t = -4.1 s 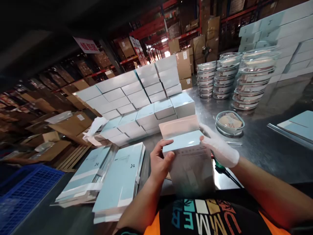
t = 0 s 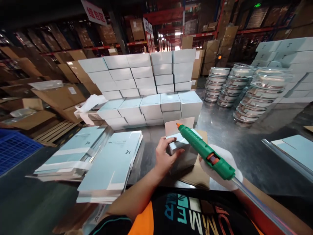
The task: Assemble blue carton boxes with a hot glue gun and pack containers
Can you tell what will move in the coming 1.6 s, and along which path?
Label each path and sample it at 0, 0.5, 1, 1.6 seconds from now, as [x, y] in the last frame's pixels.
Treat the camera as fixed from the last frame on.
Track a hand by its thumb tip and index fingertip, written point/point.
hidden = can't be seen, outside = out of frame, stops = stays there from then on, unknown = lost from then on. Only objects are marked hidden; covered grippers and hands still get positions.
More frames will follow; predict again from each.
green hot glue gun: [205, 151] [214, 137] [218, 136] [212, 163]
left hand: [183, 149]/[176, 140] [179, 147]/[172, 139] [177, 147]/[171, 140] [176, 149]/[174, 142]
right hand: [199, 156]/[202, 159] [208, 145]/[212, 149] [206, 142]/[207, 144] [196, 137]/[194, 133]

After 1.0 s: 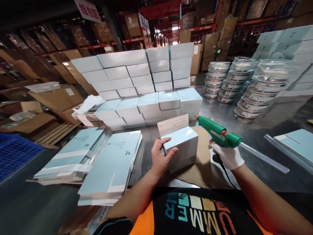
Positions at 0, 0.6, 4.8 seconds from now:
light blue carton box: [179, 145] [183, 150] [106, 102]
green hot glue gun: [219, 134] [213, 162] hidden
left hand: [176, 147]/[170, 140] [175, 149]/[173, 141] [181, 150]/[165, 130]
right hand: [206, 140]/[208, 142] [196, 135]/[194, 131] [217, 152]/[191, 130]

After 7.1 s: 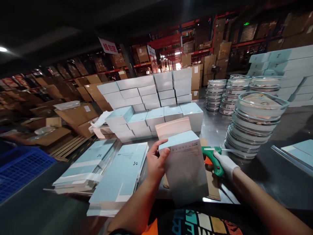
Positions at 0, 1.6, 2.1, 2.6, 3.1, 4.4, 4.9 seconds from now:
light blue carton box: [183, 163] [156, 128] [183, 137] [189, 158] [188, 164] [184, 158] [180, 160]
green hot glue gun: [211, 157] [216, 157] [216, 157] [216, 157] [216, 157] [193, 161] [209, 152]
lidded glass container: [261, 106] [261, 106] [264, 89] [188, 147] hidden hidden hidden
left hand: [169, 147]/[167, 142] [155, 139]/[131, 120] [175, 157]/[160, 144] [184, 182]/[176, 161] [180, 166]/[174, 150] [185, 163]/[177, 153] [174, 158]/[170, 150]
right hand: [211, 150]/[212, 157] [252, 124]/[268, 102] [298, 81]/[296, 90] [222, 151]/[219, 132] [198, 148]/[199, 140] [193, 169]/[195, 169] [212, 149]/[206, 159]

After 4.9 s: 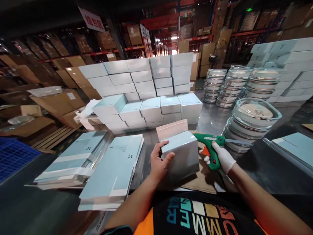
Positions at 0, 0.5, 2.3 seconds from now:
light blue carton box: [179, 153] [183, 153] [172, 133]
left hand: [174, 152]/[168, 143] [177, 152]/[174, 145] [162, 134]/[159, 136]
right hand: [210, 142]/[203, 151] [191, 138]/[188, 130] [185, 161]/[183, 146]

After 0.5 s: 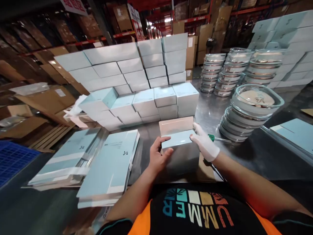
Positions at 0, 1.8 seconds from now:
light blue carton box: [179, 147] [167, 126]
left hand: [172, 147]/[169, 139] [156, 128]/[154, 130]
right hand: [187, 131]/[184, 123] [182, 154]/[180, 138]

